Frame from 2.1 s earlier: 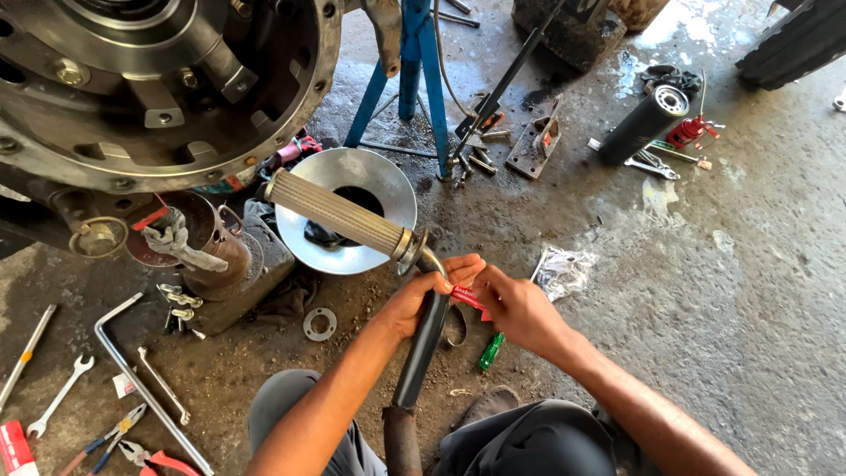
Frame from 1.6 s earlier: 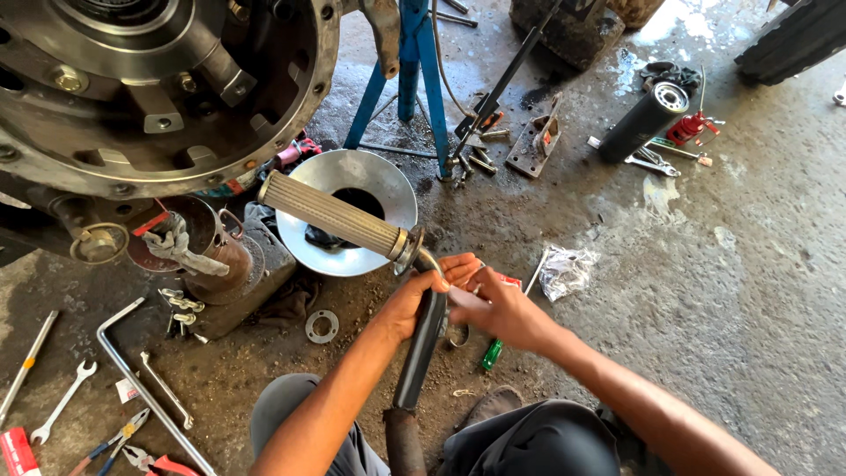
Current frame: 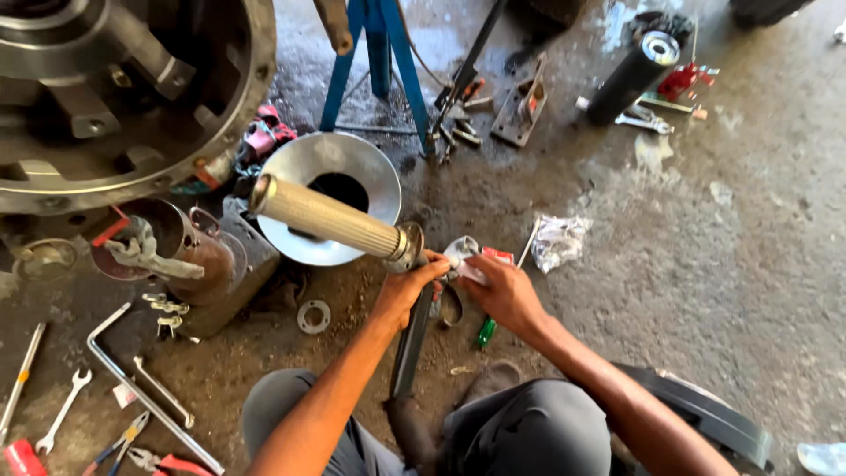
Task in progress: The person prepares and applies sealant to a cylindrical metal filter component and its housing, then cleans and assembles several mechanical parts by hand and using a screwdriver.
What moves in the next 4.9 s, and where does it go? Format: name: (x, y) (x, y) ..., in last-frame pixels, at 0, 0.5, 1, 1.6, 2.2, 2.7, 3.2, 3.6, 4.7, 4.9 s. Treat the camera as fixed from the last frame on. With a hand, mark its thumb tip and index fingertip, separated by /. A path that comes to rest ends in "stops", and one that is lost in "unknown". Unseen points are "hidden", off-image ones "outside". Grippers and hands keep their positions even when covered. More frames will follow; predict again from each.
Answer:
cylindrical metal mesh filter with attached pipe: (370, 235) (395, 249) (394, 241) (405, 242) (418, 242) (415, 232) (449, 219) (449, 219) (439, 215) (440, 214)
red sealant tube: (468, 271) (470, 303) (460, 293) (468, 295) stops
left hand: (443, 265)/(444, 263) (446, 275)/(444, 273) (441, 276)/(435, 286) (448, 283)/(441, 290) (443, 285)/(438, 279) (441, 273)/(433, 269) (433, 265)/(413, 261) (430, 265)/(409, 261) (436, 266)/(421, 248) (435, 266)/(419, 253)
right hand: (462, 283)/(466, 266) (462, 282)/(447, 301) (466, 297)/(467, 292) (471, 270)/(440, 251) (460, 268)/(437, 258) (459, 271)/(434, 248) (440, 292)/(414, 258) (444, 296)/(417, 254) (468, 272)/(444, 241) (459, 291)/(434, 254)

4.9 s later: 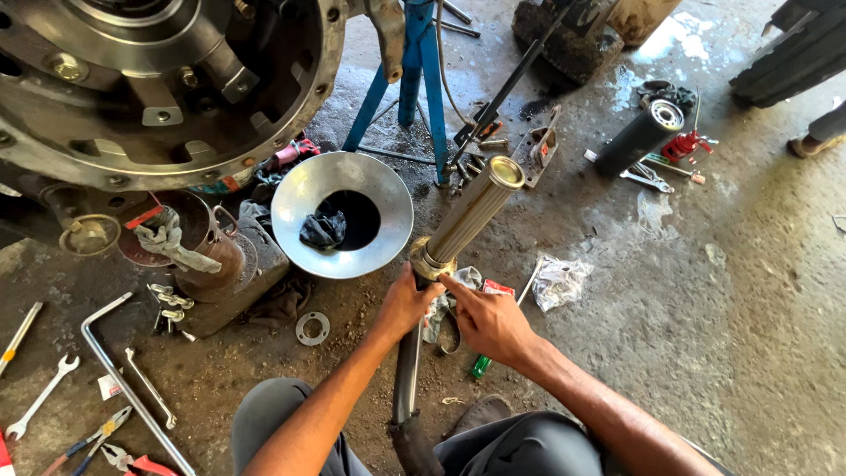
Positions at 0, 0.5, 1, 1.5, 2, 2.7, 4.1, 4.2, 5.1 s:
cylindrical metal mesh filter with attached pipe: (452, 237) (451, 235) (443, 232) (446, 241) (419, 258) (456, 248) (446, 239) stops
left hand: (443, 286)/(428, 272) (446, 288)/(437, 276) (451, 290)/(442, 291) (452, 294)/(446, 294) (474, 314)/(470, 315) (504, 313)/(490, 328) (451, 285)/(446, 272) (447, 277)/(440, 265) (438, 282)/(439, 270)
right hand: (465, 311)/(444, 273) (463, 299)/(437, 270) (478, 297)/(457, 263) (484, 299)/(457, 272) (499, 284)/(483, 265) (537, 263)/(532, 235) (491, 317)/(461, 282) (495, 312)/(464, 283) (491, 289)/(463, 259)

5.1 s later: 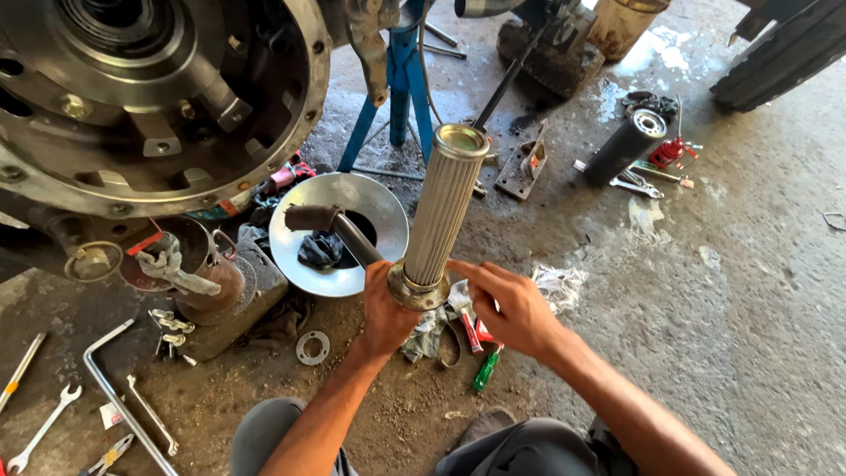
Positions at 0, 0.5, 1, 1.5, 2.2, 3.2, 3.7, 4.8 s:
cylindrical metal mesh filter with attached pipe: (430, 249) (428, 243) (428, 242) (427, 237) (425, 237) (418, 240) (425, 243) (399, 215)
left hand: (428, 291)/(428, 279) (434, 286)/(424, 272) (437, 286)/(427, 274) (437, 286)/(430, 274) (431, 286)/(425, 279) (440, 296)/(440, 280) (441, 302)/(444, 286) (410, 294)/(398, 285)
right hand: (478, 294)/(449, 266) (464, 332)/(434, 287) (474, 292)/(447, 259) (465, 326)/(439, 274) (470, 310)/(439, 276) (485, 293)/(454, 254) (481, 309)/(453, 283) (402, 329)/(398, 306)

